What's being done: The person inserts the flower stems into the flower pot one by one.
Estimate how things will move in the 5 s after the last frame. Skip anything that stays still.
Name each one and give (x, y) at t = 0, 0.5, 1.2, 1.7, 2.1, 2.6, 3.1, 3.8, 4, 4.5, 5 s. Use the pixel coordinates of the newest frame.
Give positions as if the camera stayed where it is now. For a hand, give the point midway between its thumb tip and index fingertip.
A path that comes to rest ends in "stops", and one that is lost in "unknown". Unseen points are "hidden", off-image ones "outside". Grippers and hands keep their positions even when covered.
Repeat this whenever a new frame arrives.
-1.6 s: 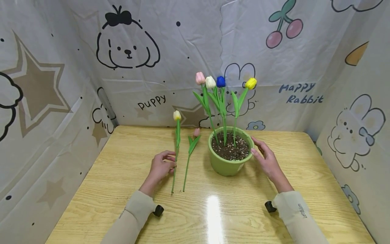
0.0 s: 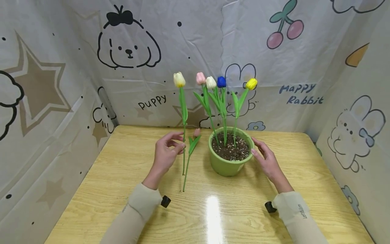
cream-yellow artificial tulip: (185, 119) (202, 110) (220, 100) (225, 102) (228, 106) (231, 106) (231, 108) (234, 108) (238, 107) (250, 112) (252, 113)
left hand: (185, 138) (201, 130) (220, 120) (224, 119) (225, 123) (228, 124) (228, 125) (231, 124) (236, 124) (244, 129) (244, 131)

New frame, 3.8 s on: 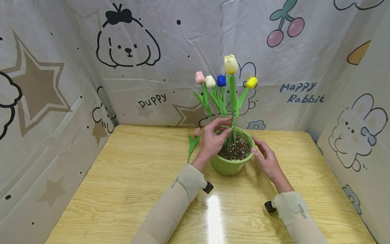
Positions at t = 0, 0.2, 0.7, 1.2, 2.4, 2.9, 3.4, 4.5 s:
cream-yellow artificial tulip: (233, 107) (238, 106) (250, 111) (252, 112) (250, 117) stops
left hand: (231, 123) (236, 123) (244, 128) (244, 130) (242, 135) (240, 136) (239, 139) (243, 138)

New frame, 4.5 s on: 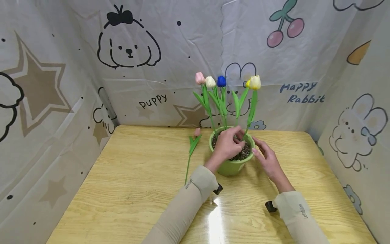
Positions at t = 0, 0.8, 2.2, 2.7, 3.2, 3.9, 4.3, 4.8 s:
cream-yellow artificial tulip: (251, 117) (244, 117) stops
pink artificial tulip: (190, 153) (190, 153) (190, 153) (190, 153) (190, 153) (188, 152) (188, 150) (186, 141)
left hand: (243, 138) (241, 132) (188, 143) (187, 156) (190, 159) (189, 160) (188, 158) (187, 152)

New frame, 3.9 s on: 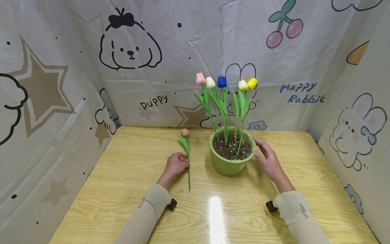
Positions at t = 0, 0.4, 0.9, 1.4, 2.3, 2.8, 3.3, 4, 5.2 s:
pink artificial tulip: (188, 152) (188, 150) (187, 141) (186, 135) (194, 130) (205, 120) (221, 113) (229, 112) (236, 116)
left hand: (189, 160) (189, 159) (188, 152) (187, 146) (195, 143) (206, 135) (221, 124) (229, 122) (232, 129)

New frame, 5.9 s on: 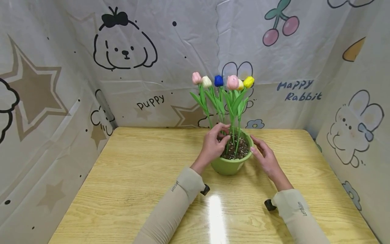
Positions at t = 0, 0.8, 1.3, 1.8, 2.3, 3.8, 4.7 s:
left hand: (230, 131) (228, 138) (228, 139) (228, 139) (228, 139) (222, 132) (157, 138)
right hand: (250, 141) (249, 141) (249, 141) (249, 141) (249, 141) (249, 141) (278, 143)

